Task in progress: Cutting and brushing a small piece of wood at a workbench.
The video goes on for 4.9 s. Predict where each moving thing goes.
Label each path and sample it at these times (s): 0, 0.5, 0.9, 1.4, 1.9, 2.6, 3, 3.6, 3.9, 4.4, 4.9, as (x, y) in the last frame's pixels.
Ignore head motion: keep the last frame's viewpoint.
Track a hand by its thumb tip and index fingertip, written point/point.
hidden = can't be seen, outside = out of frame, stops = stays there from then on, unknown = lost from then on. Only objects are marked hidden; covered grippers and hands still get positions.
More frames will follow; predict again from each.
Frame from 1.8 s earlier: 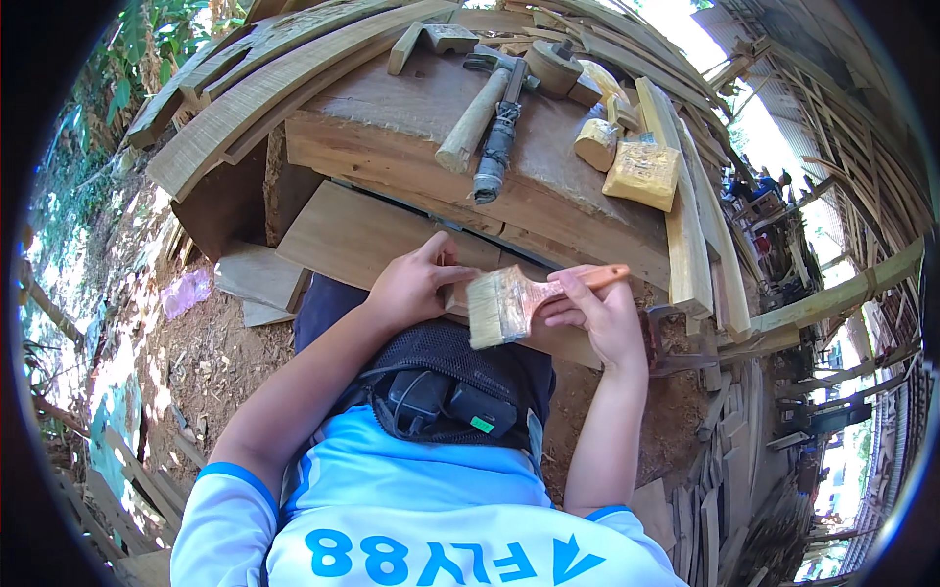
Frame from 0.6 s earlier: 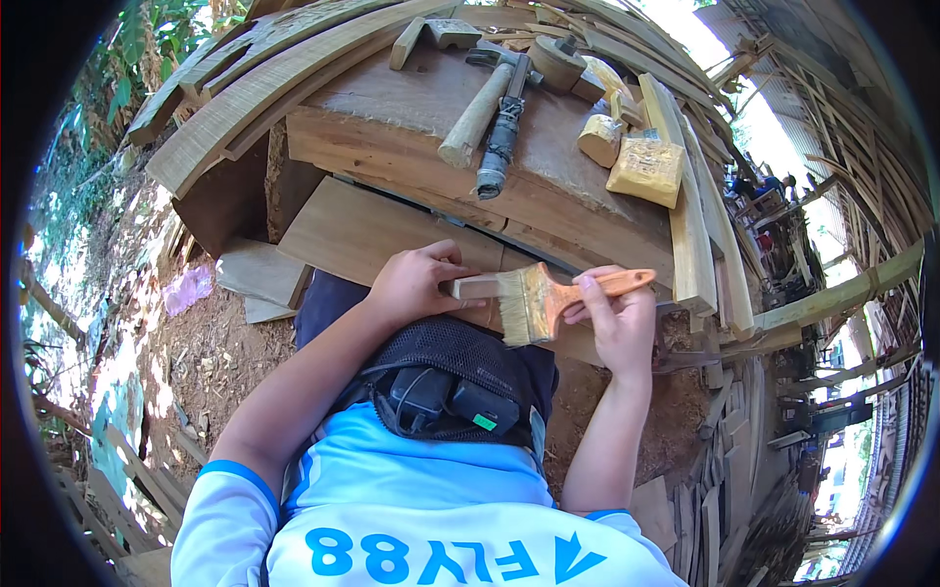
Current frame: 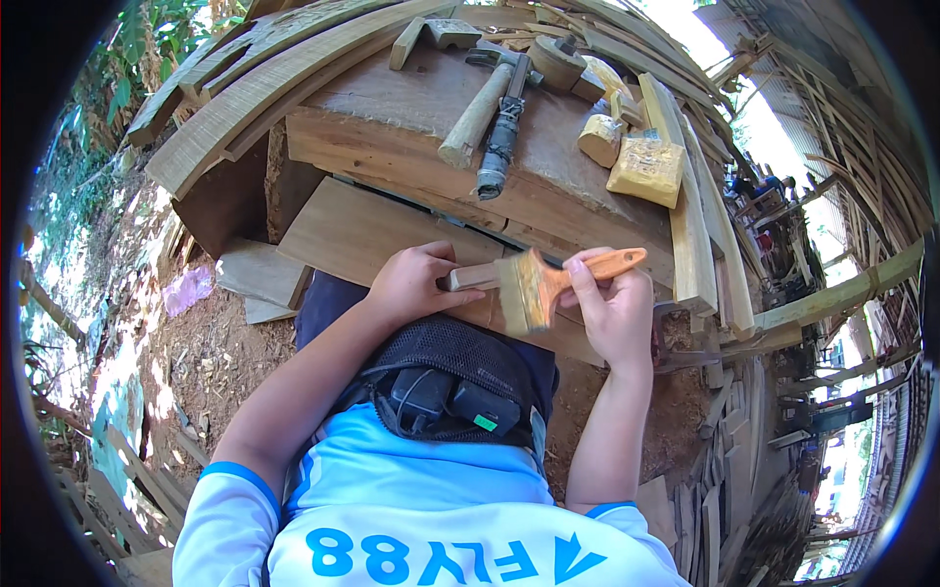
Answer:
paintbrush with orange handle: (558, 282) (563, 267) (510, 292) (511, 275) (558, 267) (551, 278) (507, 292) (518, 279) (499, 274) (479, 277) (529, 270)
small wooden block: (479, 279) (485, 269) (482, 262) (463, 267) (470, 264) (468, 263) (456, 259) (445, 248) (448, 243) (455, 250) (463, 259)
left hand: (476, 300)/(460, 275) (476, 293)/(443, 284) (457, 292)/(439, 284) (443, 284)/(430, 277) (443, 280)/(426, 274) (442, 284)/(423, 276) (442, 282)/(424, 275) (421, 262)/(406, 251) (430, 257)/(409, 256) (419, 259)/(405, 250) (449, 292)/(446, 261)
right hand: (576, 264)/(571, 269) (572, 263)/(568, 263) (533, 288)/(531, 282) (537, 291)/(539, 277) (572, 278)/(578, 270) (536, 288)/(529, 302) (509, 301)/(505, 309) (521, 286)/(522, 301) (522, 270)/(510, 292) (523, 275)/(505, 288) (553, 268)/(538, 269)

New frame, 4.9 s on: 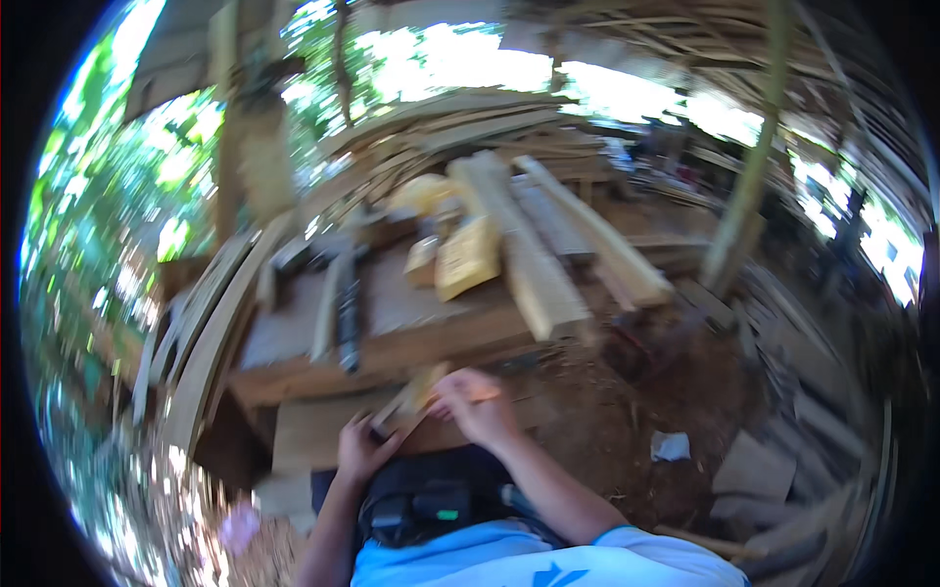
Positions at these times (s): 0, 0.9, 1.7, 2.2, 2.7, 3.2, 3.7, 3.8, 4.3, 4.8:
paintbrush with orange handle: (441, 392) (457, 390) (449, 397) (373, 282) stops
narrow hand saw with dark wrapped handle: (350, 301) (350, 301) (350, 301) (350, 301) (350, 301) (474, 377) (464, 429) (461, 432) (471, 434) (475, 434)
left hand: (400, 439)/(387, 419) (396, 442)/(404, 415) (398, 431)/(396, 405) (391, 419)/(378, 391) (393, 422)/(385, 398) (396, 423)/(386, 402) (404, 432)/(390, 413) (405, 432)/(393, 416) (407, 434)/(397, 420) (406, 435)/(394, 431)
right hand: (442, 384)/(437, 391) (461, 383)/(451, 384) (450, 395)/(439, 397) (406, 344)/(428, 292) (361, 368)/(347, 334) (547, 447)/(537, 418) (520, 465)/(521, 449) (518, 468)/(518, 454) (531, 472)/(506, 442) (532, 464)/(506, 440)

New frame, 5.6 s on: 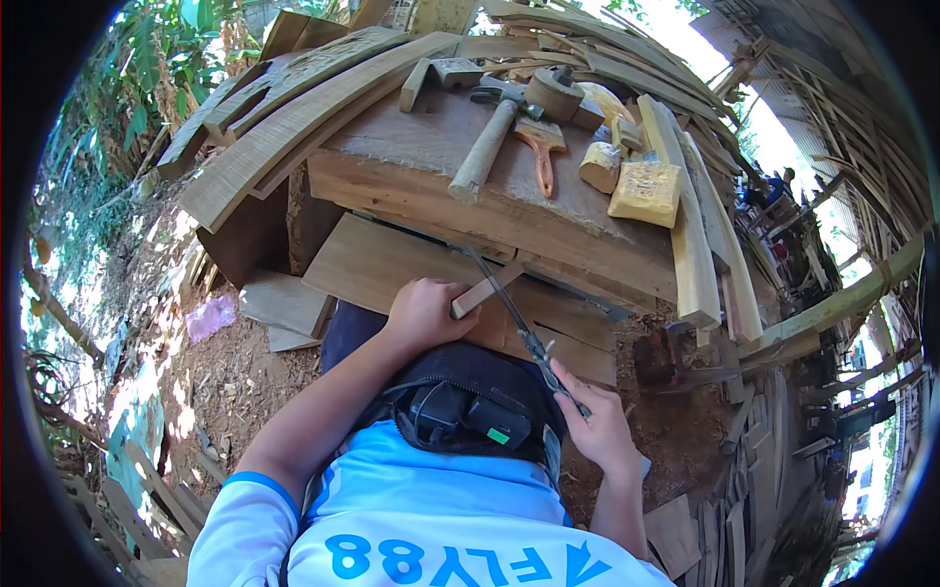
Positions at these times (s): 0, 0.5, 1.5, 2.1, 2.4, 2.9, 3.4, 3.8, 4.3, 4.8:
small wooden block: (486, 289) (466, 291) (438, 261) (442, 265) (442, 265) (444, 250) stops
narrow hand saw with dark wrapped handle: (529, 338) (532, 356) (518, 338) (512, 338) (519, 350) (527, 352) (526, 344) (504, 323) (496, 308) (518, 328)
left hand: (476, 311)/(464, 305) (466, 314)/(448, 306) (434, 285)/(408, 268) (438, 289)/(403, 272) (445, 288)/(406, 276) (427, 271)/(401, 259) (426, 269)/(398, 259) (420, 267)/(396, 254) (416, 262)/(401, 247) (423, 270)/(398, 254)
right hand: (562, 402)/(558, 367) (549, 412)/(548, 371) (523, 364)/(522, 319) (519, 387)/(524, 343) (530, 399)/(530, 358) (540, 400)/(541, 358) (535, 389)/(536, 349) (520, 369)/(513, 330) (509, 349)/(502, 310) (537, 373)/(533, 336)

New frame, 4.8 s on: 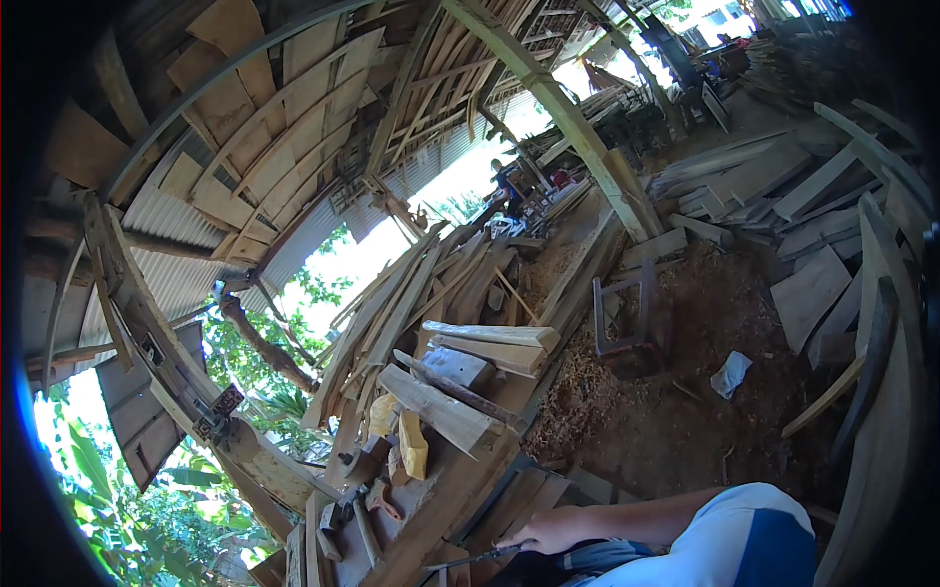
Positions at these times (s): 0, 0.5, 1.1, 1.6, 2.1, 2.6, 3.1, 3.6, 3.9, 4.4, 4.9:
narrow hand saw with dark wrapped handle: (488, 555) (486, 565) (491, 563) (486, 562) (482, 564) (485, 565) (505, 563) (504, 561) (478, 566) (485, 563) (502, 557)
left hand: (464, 582)/outside (467, 580)/outside (464, 582)/outside (467, 580)/outside (467, 579)/(453, 586) (467, 578)/outside (464, 577)/(452, 586) (467, 577)/outside (472, 575)/(464, 583) (474, 572)/(468, 577) (476, 569)/(473, 577)
right hand: (524, 551)/(496, 547) (514, 566)/(487, 561) (522, 564)/(492, 559) (516, 564)/(489, 558) (507, 567)/(483, 559) (511, 566)/(489, 560) (534, 565)/(513, 559) (538, 565)/(504, 556) (512, 567)/(484, 556) (536, 562)/(499, 554) (550, 555)/(517, 547)

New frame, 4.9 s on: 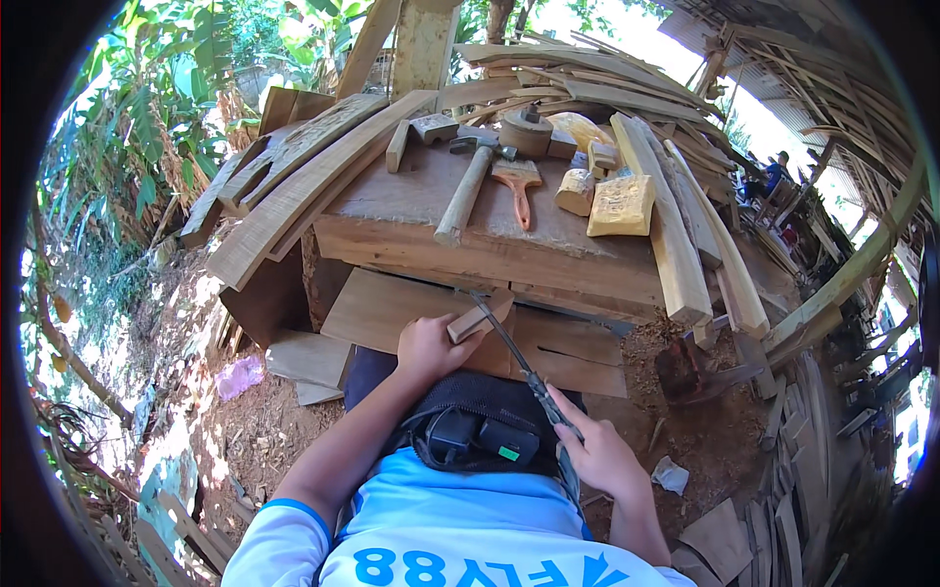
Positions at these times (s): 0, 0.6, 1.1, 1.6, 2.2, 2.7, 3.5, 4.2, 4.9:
small wooden block: (479, 317) (481, 317) (481, 317) (480, 317) (464, 316) (456, 311) (456, 310) (446, 307) (448, 308)
narrow hand saw with dark wrapped handle: (530, 376) (531, 364) (530, 363) (527, 367) (520, 366) (522, 368) (512, 351) (517, 359) (504, 352)
left hand: (480, 339)/(461, 336) (482, 337)/(462, 336) (481, 337)/(461, 335) (479, 339)/(460, 333) (467, 334)/(446, 327) (455, 326)/(434, 321) (458, 326)/(435, 319) (450, 325)/(418, 323) (454, 325)/(422, 323)
right hand: (560, 432)/(554, 388) (560, 412)/(552, 368) (562, 418)/(554, 375) (558, 419)/(552, 377) (536, 401)/(532, 363) (544, 401)/(527, 368) (527, 392)/(513, 360) (535, 404)/(522, 371) (523, 392)/(506, 362)

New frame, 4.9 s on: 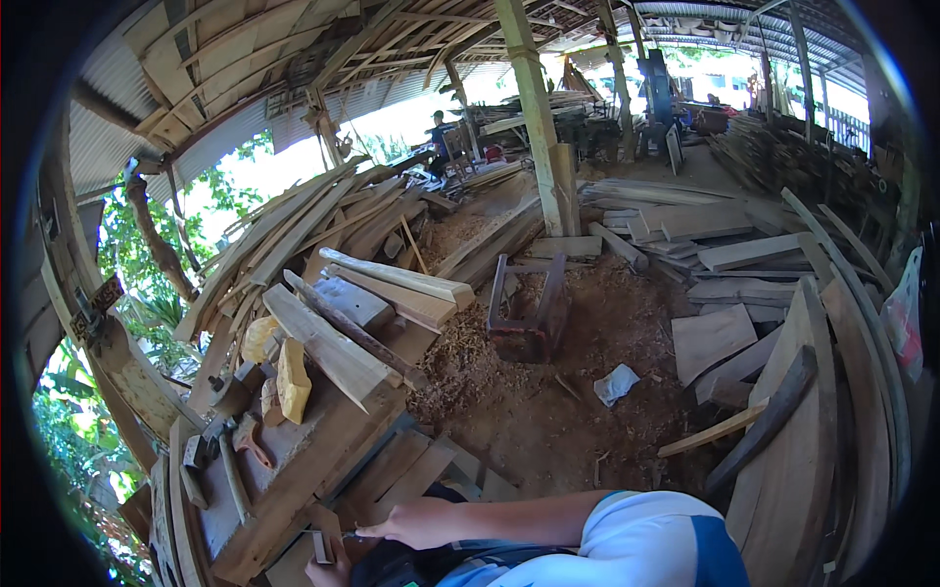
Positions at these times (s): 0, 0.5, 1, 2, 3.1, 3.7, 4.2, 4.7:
small wooden block: (325, 537) (324, 535) (329, 537) (332, 534) (315, 513) (318, 512) (321, 528) (326, 534)

